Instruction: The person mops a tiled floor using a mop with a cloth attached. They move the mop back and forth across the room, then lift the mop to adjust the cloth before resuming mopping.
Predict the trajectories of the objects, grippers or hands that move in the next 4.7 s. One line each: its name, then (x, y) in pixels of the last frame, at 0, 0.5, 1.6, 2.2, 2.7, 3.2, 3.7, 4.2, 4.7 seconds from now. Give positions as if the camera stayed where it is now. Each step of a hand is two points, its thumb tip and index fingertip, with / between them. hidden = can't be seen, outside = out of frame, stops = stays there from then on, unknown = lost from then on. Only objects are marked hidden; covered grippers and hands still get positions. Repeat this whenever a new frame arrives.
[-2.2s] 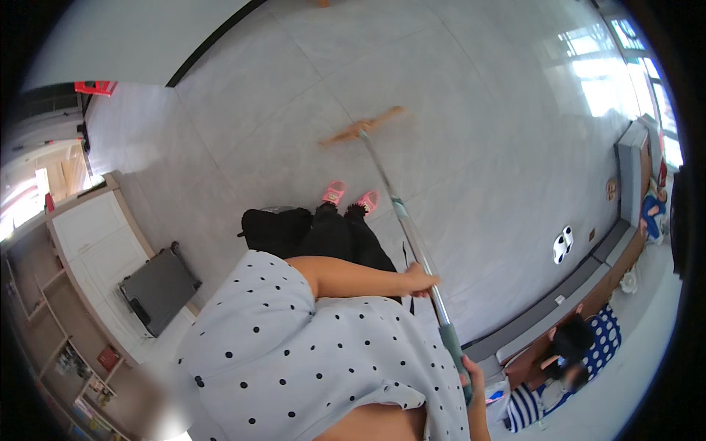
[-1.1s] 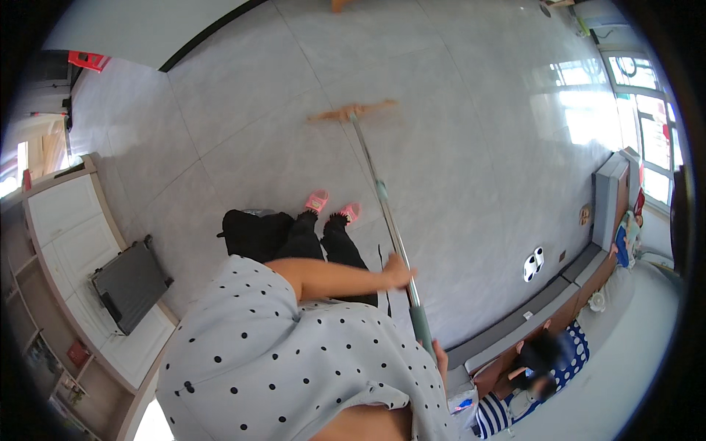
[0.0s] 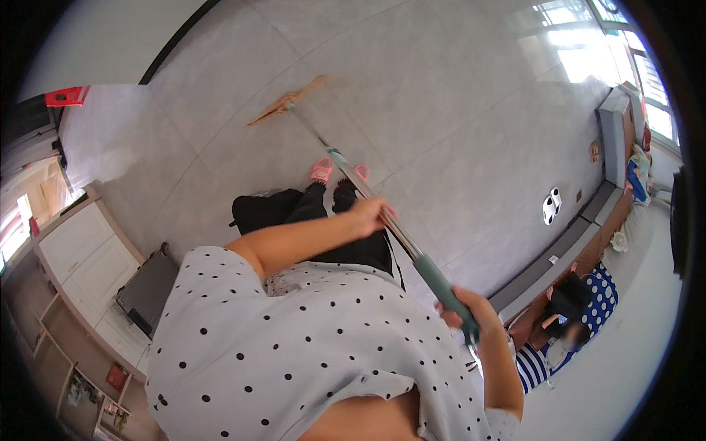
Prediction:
mop with silver and green handle: (355, 180) (397, 176) (355, 168) (372, 145) (329, 140) (420, 182) (402, 227) (382, 187) (374, 221)
tan stocking cloth: (287, 101) (318, 117) (292, 89) (328, 42) (279, 71) (409, 81) (419, 128) (394, 96) (399, 133)
left hand: (387, 203)/(386, 207) (433, 203)/(432, 201) (394, 208)/(388, 206) (395, 184)/(384, 182) (356, 174)/(355, 180) (429, 224)/(412, 214) (398, 273)/(389, 277) (378, 221)/(369, 227) (368, 249)/(360, 252)
right hand: (458, 287)/(443, 295) (502, 254)/(487, 243) (441, 271)/(430, 258) (429, 282)/(422, 264) (405, 230)/(393, 220) (450, 317)/(436, 305) (406, 344)/(394, 338) (401, 318)/(388, 299) (371, 332)/(361, 320)

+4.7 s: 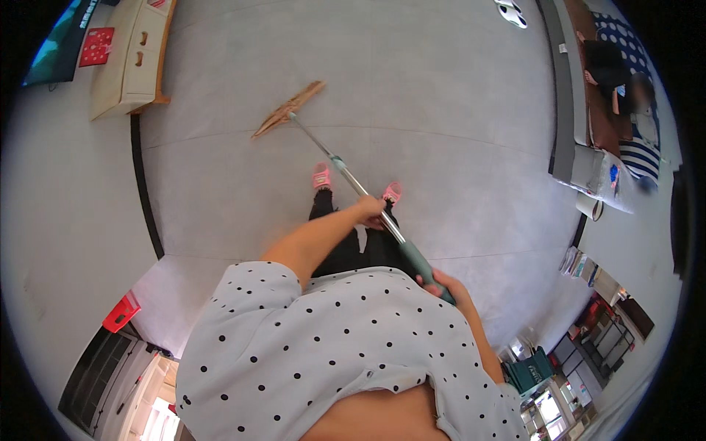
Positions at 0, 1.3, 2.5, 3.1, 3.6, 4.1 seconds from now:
mop with silver and green handle: (353, 182) (510, 164) (308, 173) (459, 171) (458, 200) (399, 145)
tan stocking cloth: (289, 109) (444, 139) (237, 160) (358, 130) (335, 105) (292, 101)
left hand: (384, 204)/(381, 213) (541, 174)/(541, 179) (347, 168)/(350, 175) (507, 190)/(504, 194) (424, 154)/(424, 155) (476, 195)/(459, 186)
right hand: (435, 274)/(421, 270) (610, 209)/(596, 203) (412, 190)/(400, 189) (572, 251)/(561, 247) (556, 355)/(555, 332) (407, 168)/(408, 138)

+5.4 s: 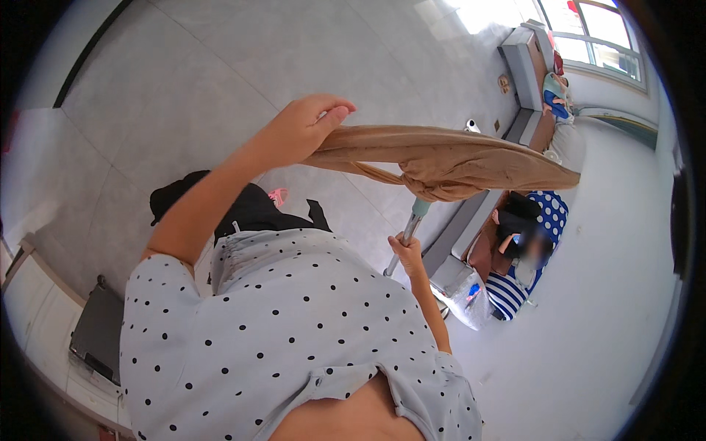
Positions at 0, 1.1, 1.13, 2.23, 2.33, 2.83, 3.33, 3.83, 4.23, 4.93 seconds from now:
mop with silver and green handle: (411, 226) (395, 225) (395, 225) (392, 194) (389, 191) (381, 189) (371, 198) (377, 199) (360, 193) (380, 190)
tan stocking cloth: (432, 158) (402, 136) (403, 137) (429, 90) (430, 85) (419, 89) (416, 110) (412, 110) (400, 95) (418, 92)
left hand: (342, 112)/(348, 108) (360, 96)/(357, 99) (360, 96)/(357, 99) (387, 113)/(391, 92) (377, 110)/(380, 89) (364, 106)/(361, 96) (380, 130)/(385, 122) (362, 111)/(364, 99) (397, 133)/(399, 123) (372, 100)/(370, 98)
right hand: (389, 238)/(396, 248) (373, 249)/(380, 258) (373, 250)/(379, 258) (382, 250)/(380, 257) (380, 250)/(378, 254) (372, 240)/(371, 252) (365, 239)/(363, 249) (366, 241)/(364, 249) (357, 238)/(351, 244) (371, 233)/(367, 242)

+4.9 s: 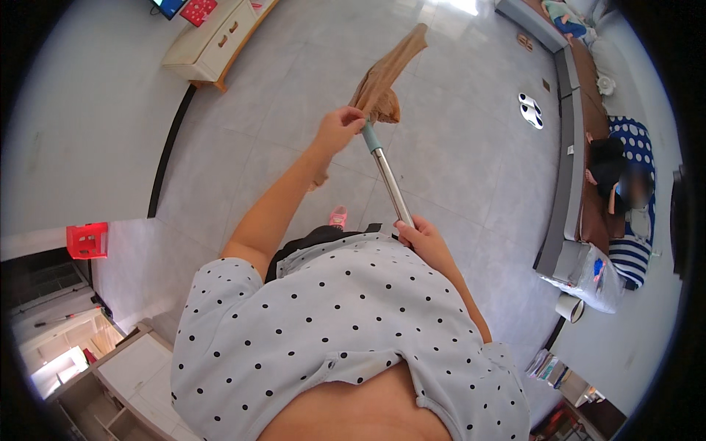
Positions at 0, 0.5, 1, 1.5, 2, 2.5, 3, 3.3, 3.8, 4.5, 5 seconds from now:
mop with silver and green handle: (389, 182) (405, 179) (392, 181) (395, 187) (412, 180) (423, 171) (420, 174) (407, 182) (403, 184) (408, 162) (420, 154)
tan stocking cloth: (375, 90) (369, 99) (350, 111) (362, 114) (373, 107) (379, 98) (365, 102) (357, 107) (350, 99) (341, 84) (348, 56)
left hand: (358, 118)/(358, 118) (352, 140)/(348, 137) (338, 122)/(339, 121) (325, 133)/(324, 124) (319, 164)/(322, 161) (308, 164)/(311, 152) (274, 110)/(273, 109) (266, 93)/(264, 95) (239, 108)/(240, 108) (255, 143)/(261, 135) (270, 126)/(275, 121)
right hand: (399, 222)/(402, 232) (412, 218)/(412, 223) (405, 221)/(400, 224) (402, 225)/(400, 229) (416, 217)/(412, 218) (427, 207)/(422, 208) (424, 212)/(421, 214) (414, 220)/(413, 223) (412, 225)/(409, 229) (421, 216)/(417, 218) (433, 230)/(432, 228)

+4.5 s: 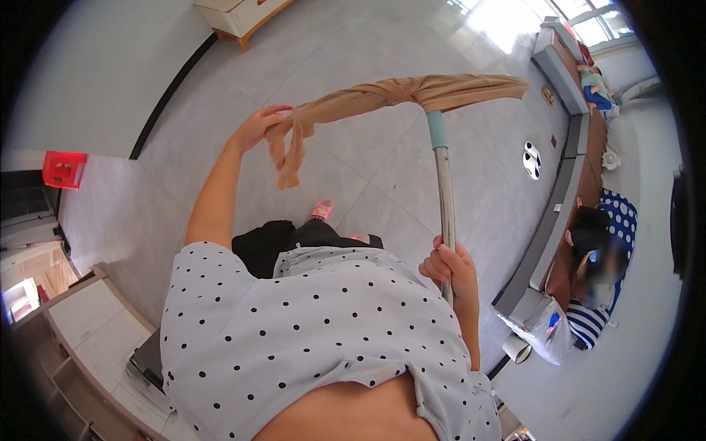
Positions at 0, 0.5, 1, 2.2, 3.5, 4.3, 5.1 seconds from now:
mop with silver and green handle: (446, 193) (465, 193) (493, 179) (476, 238) (508, 202) (517, 162) (453, 222)
tan stocking cloth: (403, 93) (426, 71) (455, 42) (443, 112) (435, 71) (456, 63) (404, 127)
left hand: (284, 116)/(290, 110) (305, 105)/(312, 101) (371, 96)/(369, 85) (416, 81)/(424, 87) (351, 139)/(358, 140) (366, 149)/(373, 139) (322, 98)/(331, 95)
right hand: (442, 246)/(438, 246) (456, 264)/(455, 261) (481, 240)/(475, 238) (471, 295)/(473, 289) (497, 283)/(497, 274) (503, 200)/(503, 196) (456, 279)/(455, 274)

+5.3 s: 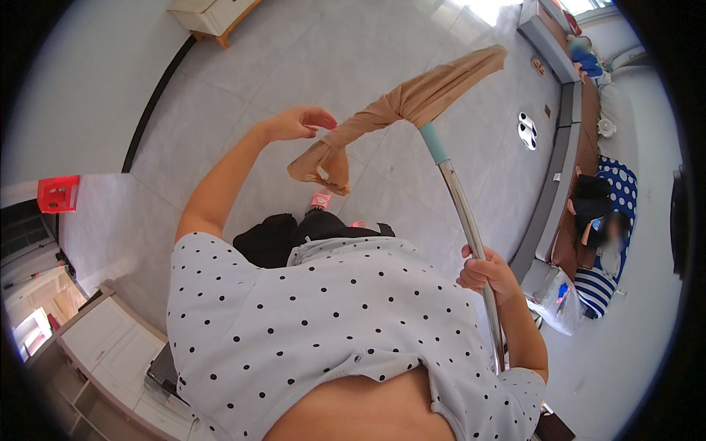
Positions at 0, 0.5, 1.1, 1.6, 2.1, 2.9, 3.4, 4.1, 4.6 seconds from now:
mop with silver and green handle: (461, 204) (490, 173) (479, 168) (442, 203) (440, 192) (460, 165) (471, 168) (496, 180) (480, 178)
tan stocking cloth: (399, 105) (410, 57) (406, 76) (380, 119) (386, 110) (406, 52) (422, 46) (471, 76) (431, 57)
left hand: (319, 134)/(333, 122) (305, 125)/(316, 123) (261, 60)/(303, 69) (274, 107)/(305, 111) (294, 124)/(317, 115) (242, 130)/(244, 119) (302, 92)/(304, 84) (309, 110)/(308, 102) (316, 46)/(321, 43)
right hand: (470, 263)/(468, 257) (498, 231)/(489, 225) (477, 209)/(473, 204) (459, 254)/(452, 252) (450, 233)/(448, 231) (462, 222)/(460, 217) (465, 224)/(464, 218) (482, 226)/(480, 221) (475, 238)/(474, 234)

